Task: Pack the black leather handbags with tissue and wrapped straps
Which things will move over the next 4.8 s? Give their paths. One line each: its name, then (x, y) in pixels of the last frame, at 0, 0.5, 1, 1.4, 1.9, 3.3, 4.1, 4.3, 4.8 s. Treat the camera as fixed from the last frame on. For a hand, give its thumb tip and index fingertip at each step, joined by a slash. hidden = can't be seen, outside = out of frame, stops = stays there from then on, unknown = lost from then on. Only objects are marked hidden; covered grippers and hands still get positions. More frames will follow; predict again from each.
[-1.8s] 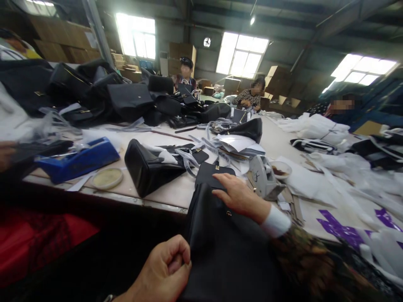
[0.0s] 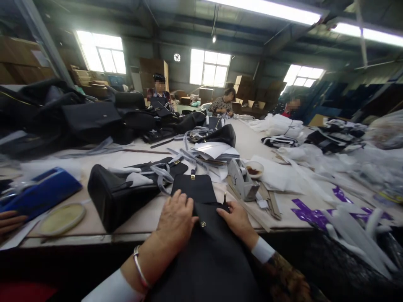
black leather flap handbag: (204, 239) (202, 241) (200, 235) (198, 226) (196, 227) (182, 217) (188, 202) stops
left hand: (195, 218)/(194, 203) (206, 252)/(206, 215) (202, 249)/(201, 213) (196, 243)/(200, 211) (190, 229)/(200, 211) (203, 178)/(203, 176) (205, 155)/(205, 157) stops
right hand: (219, 207)/(222, 205) (211, 223)/(212, 200) (215, 291)/(199, 249) (218, 225)/(214, 213) (218, 221)/(213, 207) (197, 206)/(193, 195) stops

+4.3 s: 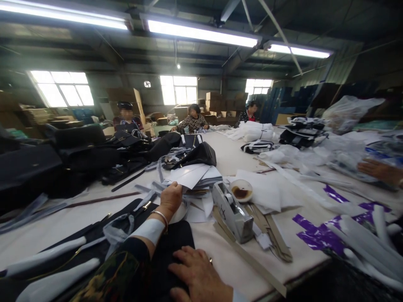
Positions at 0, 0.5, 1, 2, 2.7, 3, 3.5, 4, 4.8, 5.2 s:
left hand: (180, 189)/(181, 192) (180, 192)/(179, 194) (181, 190)/(179, 191) (170, 187)/(167, 186) stops
right hand: (169, 300)/(166, 268) (170, 301)/(166, 269) (170, 300)/(168, 269) (172, 294)/(171, 268) (176, 294)/(171, 269) (179, 294)/(172, 269) (178, 295)/(171, 270) (175, 293)/(172, 268) (172, 297)/(173, 269) (171, 296)/(172, 268)

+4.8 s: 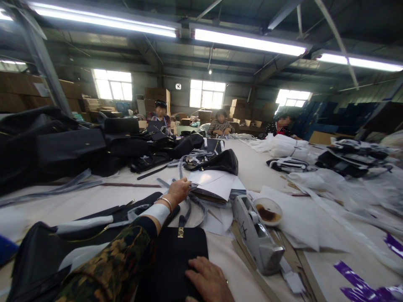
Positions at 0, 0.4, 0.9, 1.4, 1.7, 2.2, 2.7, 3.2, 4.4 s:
black leather flap handbag: (177, 273) (177, 273) (177, 273) (177, 273) outside outside hidden hidden hidden
white tissue sheet: (211, 183) (211, 183) (211, 182) (207, 181) (198, 216) outside outside outside outside
right hand: outside/(185, 274) outside/(186, 273) outside/(186, 273) (181, 301)/(185, 272) (203, 284)/(210, 249) outside unknown

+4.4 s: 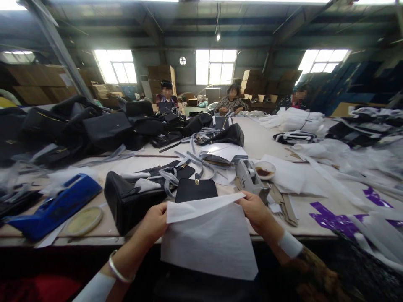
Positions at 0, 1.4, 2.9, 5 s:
white tissue sheet: (208, 237) (202, 222) (204, 230) (202, 232)
left hand: (179, 209)/(181, 212) (201, 226)/(197, 205) (218, 246)/(217, 214) unknown
right hand: (231, 197)/(234, 201) (214, 270)/(199, 227) (213, 218)/(215, 204) (362, 221)/(367, 219)

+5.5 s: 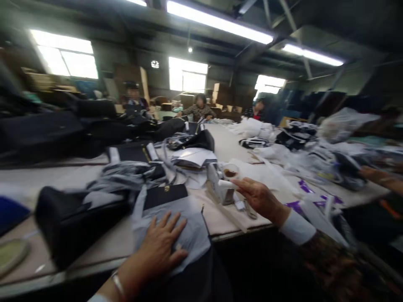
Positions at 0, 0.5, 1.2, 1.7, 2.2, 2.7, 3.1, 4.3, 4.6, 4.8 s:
black leather flap handbag: (178, 256) (178, 256) (178, 256) (174, 255) (174, 261) (178, 280) (178, 285) (178, 290) (178, 290) (178, 284)
white tissue sheet: (171, 233) (171, 233) (171, 233) (171, 233) (171, 233) (171, 233) (166, 265) (164, 265) (162, 262) (162, 260)
white foam strip: (232, 180) (152, 221) (160, 215) (164, 214) hidden hidden hidden hidden hidden hidden
left hand: (182, 255)/(186, 223) (182, 263)/(180, 226) (184, 261)/(183, 224) (181, 265)/(182, 225) (182, 263)/(181, 226) (178, 273)/(182, 239) (134, 268)/(131, 249) (142, 285)/(152, 274) unknown
right hand: (236, 189)/(228, 181) (156, 220)/(152, 221) (167, 208)/(163, 207) (158, 199)/(163, 190) (165, 215)/(161, 212) (171, 236)/(162, 234) (180, 253)/(169, 248) (176, 254)/(170, 255) (182, 255)/(169, 252) (179, 249)/(172, 248)

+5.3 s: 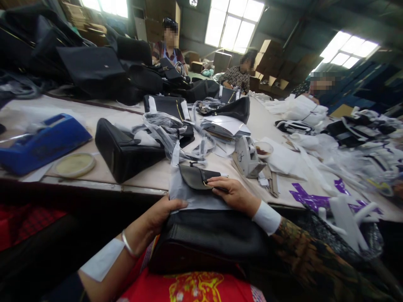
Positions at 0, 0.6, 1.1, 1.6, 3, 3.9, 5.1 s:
white tissue sheet: (196, 193) (196, 194) (194, 192) (191, 193) (218, 192) (217, 193) (217, 196)
left hand: (189, 204)/(196, 193) (187, 204)/(195, 196) (189, 201)/(198, 202) (188, 200)/(193, 199) (212, 192)/(213, 195) (212, 191)/(209, 194) (209, 196)/(213, 196)
right hand: (213, 191)/(206, 186) (216, 193)/(209, 189) (216, 198)/(206, 195) (210, 197)/(205, 194) (249, 194)/(232, 203) (226, 205)/(222, 201) (232, 201)/(223, 202)

